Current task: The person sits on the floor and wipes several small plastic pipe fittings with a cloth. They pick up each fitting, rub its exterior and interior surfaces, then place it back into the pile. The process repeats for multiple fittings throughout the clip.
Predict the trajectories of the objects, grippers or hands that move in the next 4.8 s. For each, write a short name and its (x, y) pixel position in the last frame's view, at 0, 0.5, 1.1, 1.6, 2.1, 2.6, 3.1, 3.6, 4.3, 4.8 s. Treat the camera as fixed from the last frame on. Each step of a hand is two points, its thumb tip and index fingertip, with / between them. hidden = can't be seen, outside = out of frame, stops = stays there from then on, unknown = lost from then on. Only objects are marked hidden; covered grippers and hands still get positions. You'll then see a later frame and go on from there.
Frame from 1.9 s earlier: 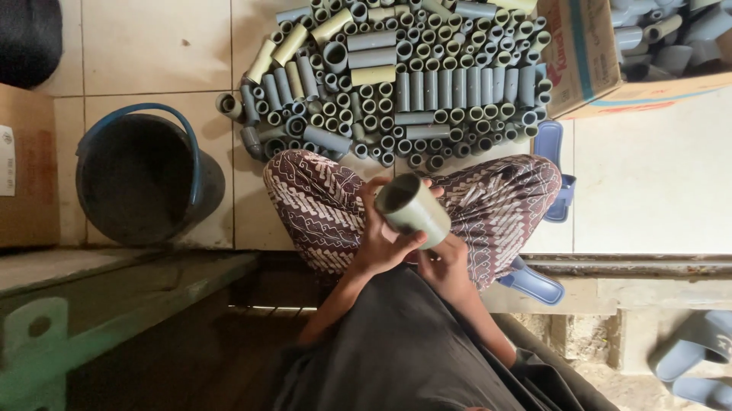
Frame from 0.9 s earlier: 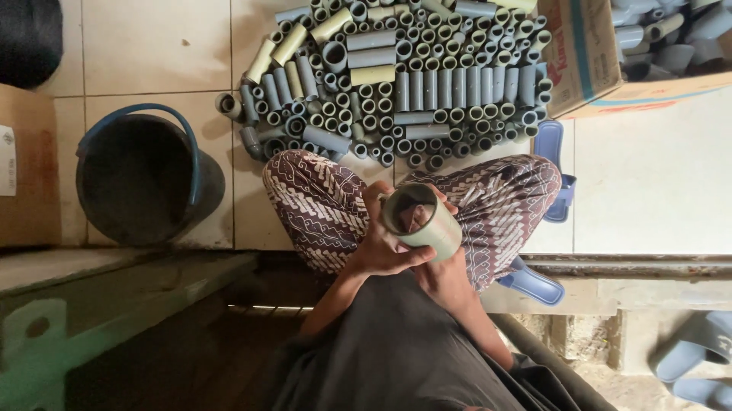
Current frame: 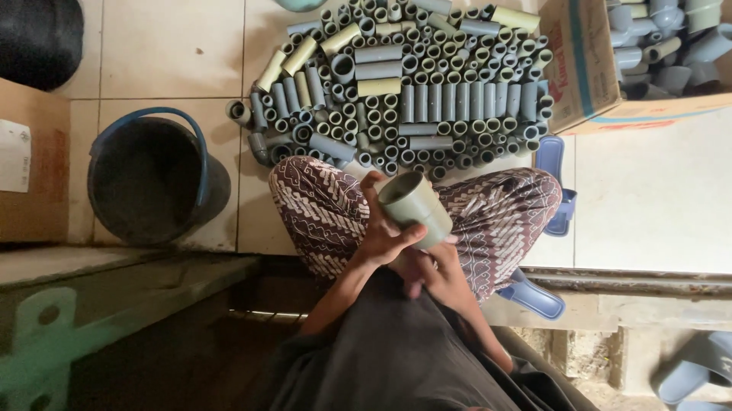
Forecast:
grey-green plastic pipe fitting: (415, 210) (420, 207) (417, 204) (408, 202) (402, 208) (402, 210) (403, 213) (396, 207) (394, 211) (409, 229)
pink cloth: (412, 268) (422, 268) (432, 272) (452, 208) (439, 217) (430, 231) (433, 228) (440, 238) (420, 233) (442, 220)
left hand: (430, 231)/(384, 171) (418, 226)/(414, 177) (412, 230)/(396, 164) (419, 221)/(399, 175) (406, 220)/(387, 183) (411, 227)/(391, 188) (425, 228)/(396, 200) (388, 208)/(360, 174) (396, 207)/(387, 175) (397, 249)/(384, 167)
right hand: (419, 250)/(408, 254) (430, 245)/(418, 264) (433, 262)/(422, 256) (444, 254)/(430, 228) (434, 235)/(429, 232) (423, 242)/(428, 228) (437, 230)/(436, 224) (436, 230)/(440, 218) (416, 227)/(412, 230) (437, 212)/(436, 200)

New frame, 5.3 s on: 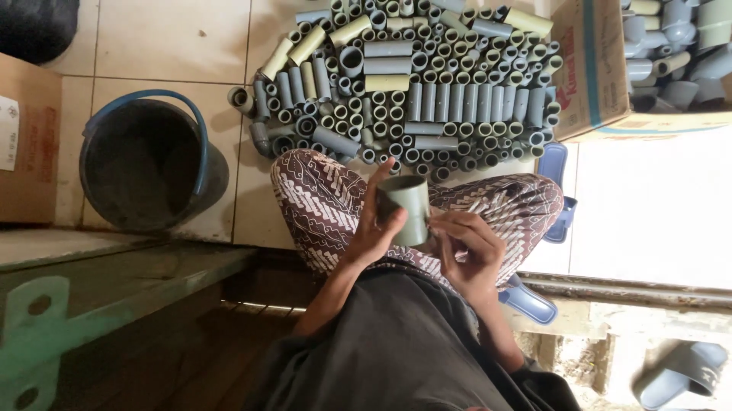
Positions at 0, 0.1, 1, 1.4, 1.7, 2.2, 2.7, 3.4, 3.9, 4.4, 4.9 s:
grey-green plastic pipe fitting: (404, 209) (414, 219) (410, 202) (405, 193) (410, 204) (420, 211) (408, 197) (421, 212) (405, 213) (410, 196) (405, 194)
left hand: (408, 217)/(391, 162) (426, 229)/(408, 170) (413, 215)/(397, 170) (416, 213)/(394, 168) (423, 230)/(387, 166) (420, 237)/(399, 173) (415, 225)/(382, 171) (429, 245)/(405, 183) (381, 216)/(392, 176) (417, 210)/(393, 162) (411, 219)/(379, 169)
right hand: (432, 227)/(427, 226) (440, 219)/(437, 215) (438, 221)/(439, 219) (426, 222)/(424, 220) (437, 206)/(440, 204) (451, 219)/(451, 213) (432, 228)/(431, 227) (445, 213)/(444, 213) (427, 218)/(427, 218) (423, 214)/(425, 214) (425, 209)/(425, 209)

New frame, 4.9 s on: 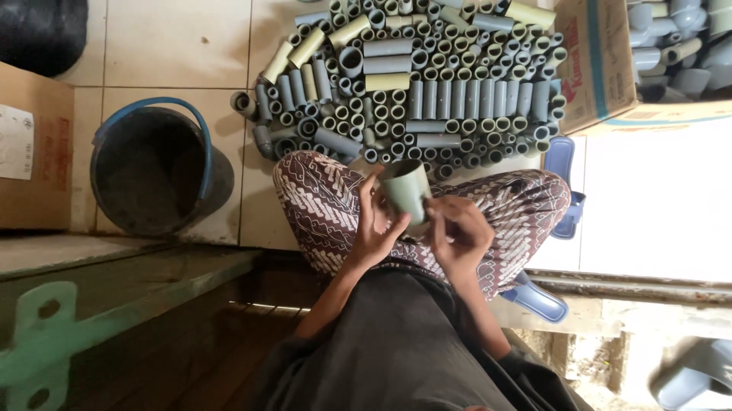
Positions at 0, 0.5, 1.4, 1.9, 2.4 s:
grey-green plastic pipe fitting: (406, 193) (407, 191) (395, 186) (392, 196) (351, 182)
left hand: (412, 219)/(379, 169) (416, 212)/(403, 175) (404, 196)/(370, 159) (398, 212)/(378, 171) (369, 203)/(347, 157)
right hand: (425, 208)/(425, 208) (415, 216)/(415, 216) (412, 205)/(411, 209) (410, 188)/(411, 190) (372, 183)/(370, 186)

